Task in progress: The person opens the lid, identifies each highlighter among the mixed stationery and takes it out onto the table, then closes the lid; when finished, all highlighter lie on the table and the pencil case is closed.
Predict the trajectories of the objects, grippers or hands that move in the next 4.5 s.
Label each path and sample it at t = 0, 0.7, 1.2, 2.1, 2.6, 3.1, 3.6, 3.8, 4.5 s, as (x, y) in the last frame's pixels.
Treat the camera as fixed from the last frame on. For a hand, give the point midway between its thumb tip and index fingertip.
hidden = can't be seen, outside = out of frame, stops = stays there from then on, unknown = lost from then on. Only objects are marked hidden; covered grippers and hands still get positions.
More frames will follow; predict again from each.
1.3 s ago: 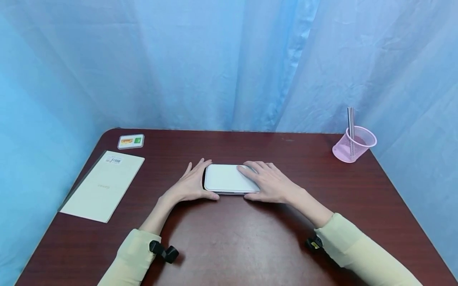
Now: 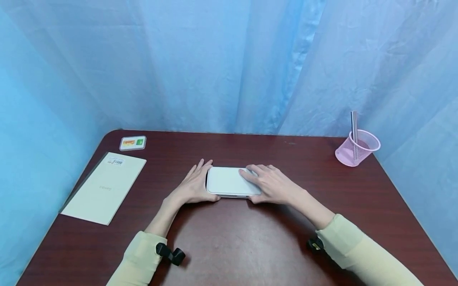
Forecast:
white hinged pencil case: (239, 181) (239, 181) (239, 180) (241, 174) (241, 170) stops
right hand: (247, 183) (247, 183) (249, 182) (259, 155) (263, 143) (263, 141) (265, 141) (266, 141) (275, 153)

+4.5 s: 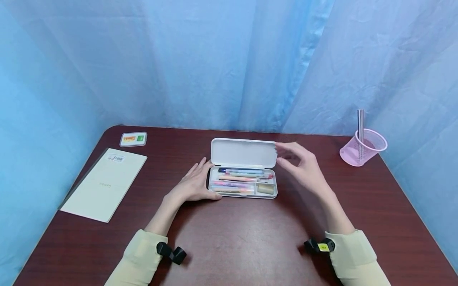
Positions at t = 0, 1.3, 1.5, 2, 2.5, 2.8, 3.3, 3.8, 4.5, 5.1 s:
pale green highlighter: (247, 175) (247, 175) (246, 175) (250, 175) (251, 175) (252, 176) (256, 175) (286, 168) (307, 166) (304, 170)
right hand: (279, 152) (257, 180) (257, 180) (258, 179) (260, 178) (262, 177) (265, 176) (296, 169) (316, 166) (311, 169)

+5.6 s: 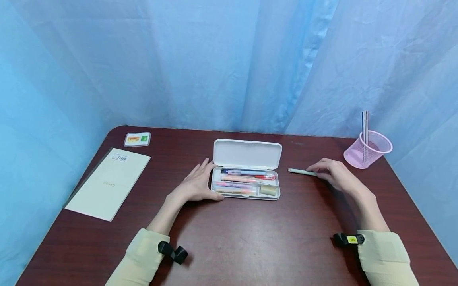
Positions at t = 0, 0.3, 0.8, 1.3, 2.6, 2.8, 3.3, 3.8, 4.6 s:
right hand: (314, 173) (315, 171) (315, 171) (315, 171) (247, 177) (246, 179) stops

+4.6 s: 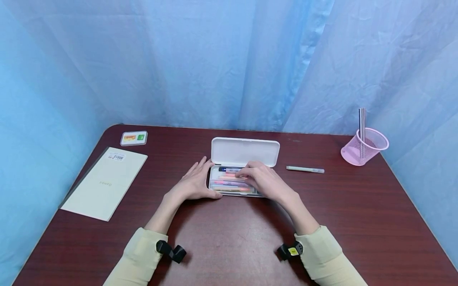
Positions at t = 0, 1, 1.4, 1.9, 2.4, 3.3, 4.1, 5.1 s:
peach highlighter: (237, 178) (293, 173) (306, 173) (306, 175) (305, 176) (304, 176) (305, 176) (308, 177)
right hand: (243, 178) (300, 173) (313, 173) (311, 174) (311, 175) (311, 176) (311, 176) (309, 173)

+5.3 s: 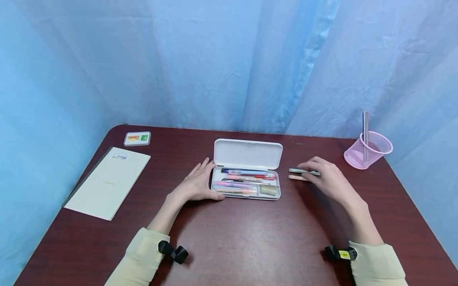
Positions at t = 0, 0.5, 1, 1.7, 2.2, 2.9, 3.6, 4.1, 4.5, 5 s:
light blue highlighter: (247, 172) (247, 172) (247, 172) (247, 173) (247, 174) (248, 175) (260, 173) (296, 176) (309, 180) (312, 184)
right hand: (303, 172) (264, 170) (252, 174) (254, 175) (254, 176) (255, 176) (268, 174) (303, 176) (318, 182) (319, 184)

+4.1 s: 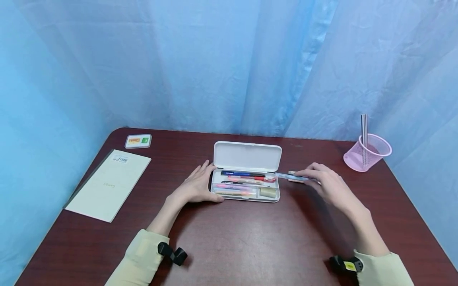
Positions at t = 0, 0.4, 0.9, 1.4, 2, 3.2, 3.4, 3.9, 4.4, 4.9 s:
light blue highlighter: (295, 178) (308, 182) (311, 185) (309, 187) stops
right hand: (302, 178) (316, 184) (318, 186) (317, 187) (315, 188) (316, 188) (316, 189) (316, 188) (293, 177) (258, 176)

